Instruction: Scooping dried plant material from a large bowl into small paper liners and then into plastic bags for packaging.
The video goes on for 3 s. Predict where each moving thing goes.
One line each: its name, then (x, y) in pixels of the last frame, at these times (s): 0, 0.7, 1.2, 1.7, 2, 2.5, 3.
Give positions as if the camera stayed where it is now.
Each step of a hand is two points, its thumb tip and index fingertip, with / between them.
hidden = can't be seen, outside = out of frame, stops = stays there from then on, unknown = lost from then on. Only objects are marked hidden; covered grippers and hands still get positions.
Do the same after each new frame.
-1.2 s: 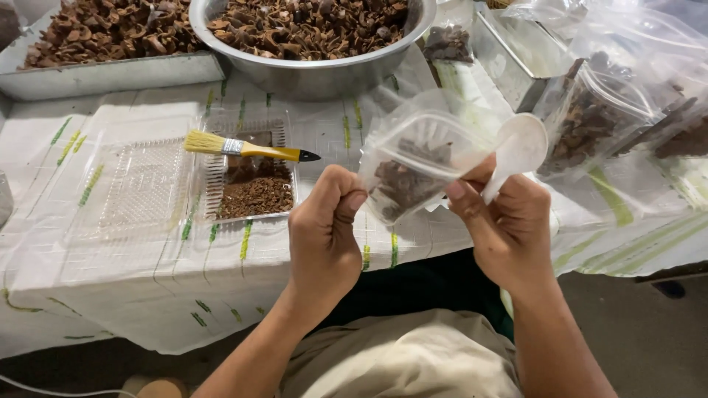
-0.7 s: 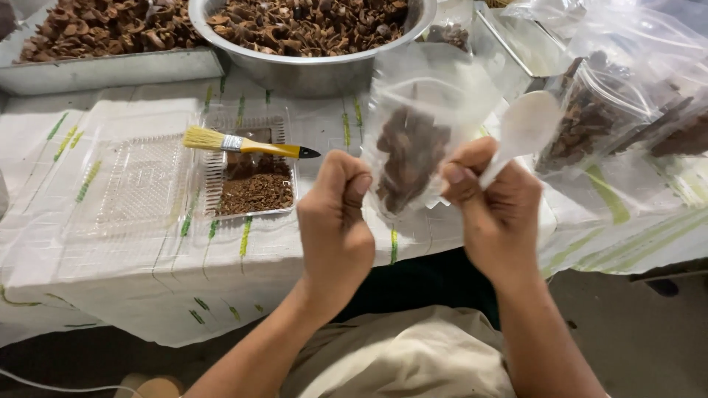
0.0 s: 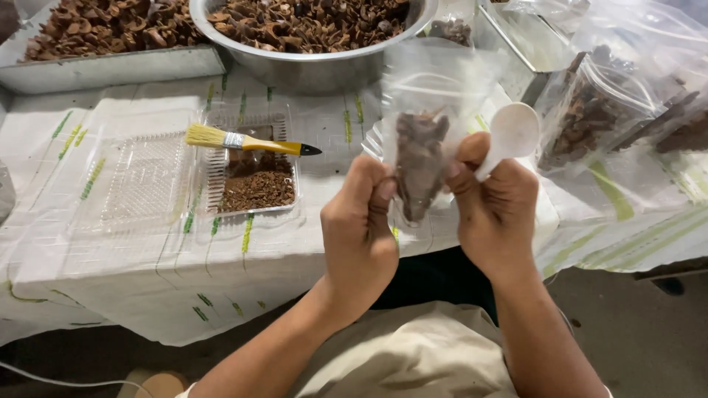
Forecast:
small clear zip bag of dried plant pieces: (429, 133) (408, 174) (399, 246) (400, 227) (383, 246) (373, 256) (379, 185)
white plastic spoon: (507, 142) (528, 155) (443, 174) (448, 165) (457, 179) (404, 194) (500, 124)
left hand: (379, 194)/(384, 207) (341, 207)/(349, 219) (352, 230)/(342, 246) (349, 261)/(342, 212) (367, 281)/(348, 235) (387, 333)/(331, 224) (386, 230)/(340, 201)
right hand: (446, 159)/(456, 189) (448, 222)/(448, 217) (415, 319)/(380, 214) (375, 272)/(402, 191) (411, 299)/(407, 223) (356, 299)/(356, 228) (511, 167)/(504, 172)

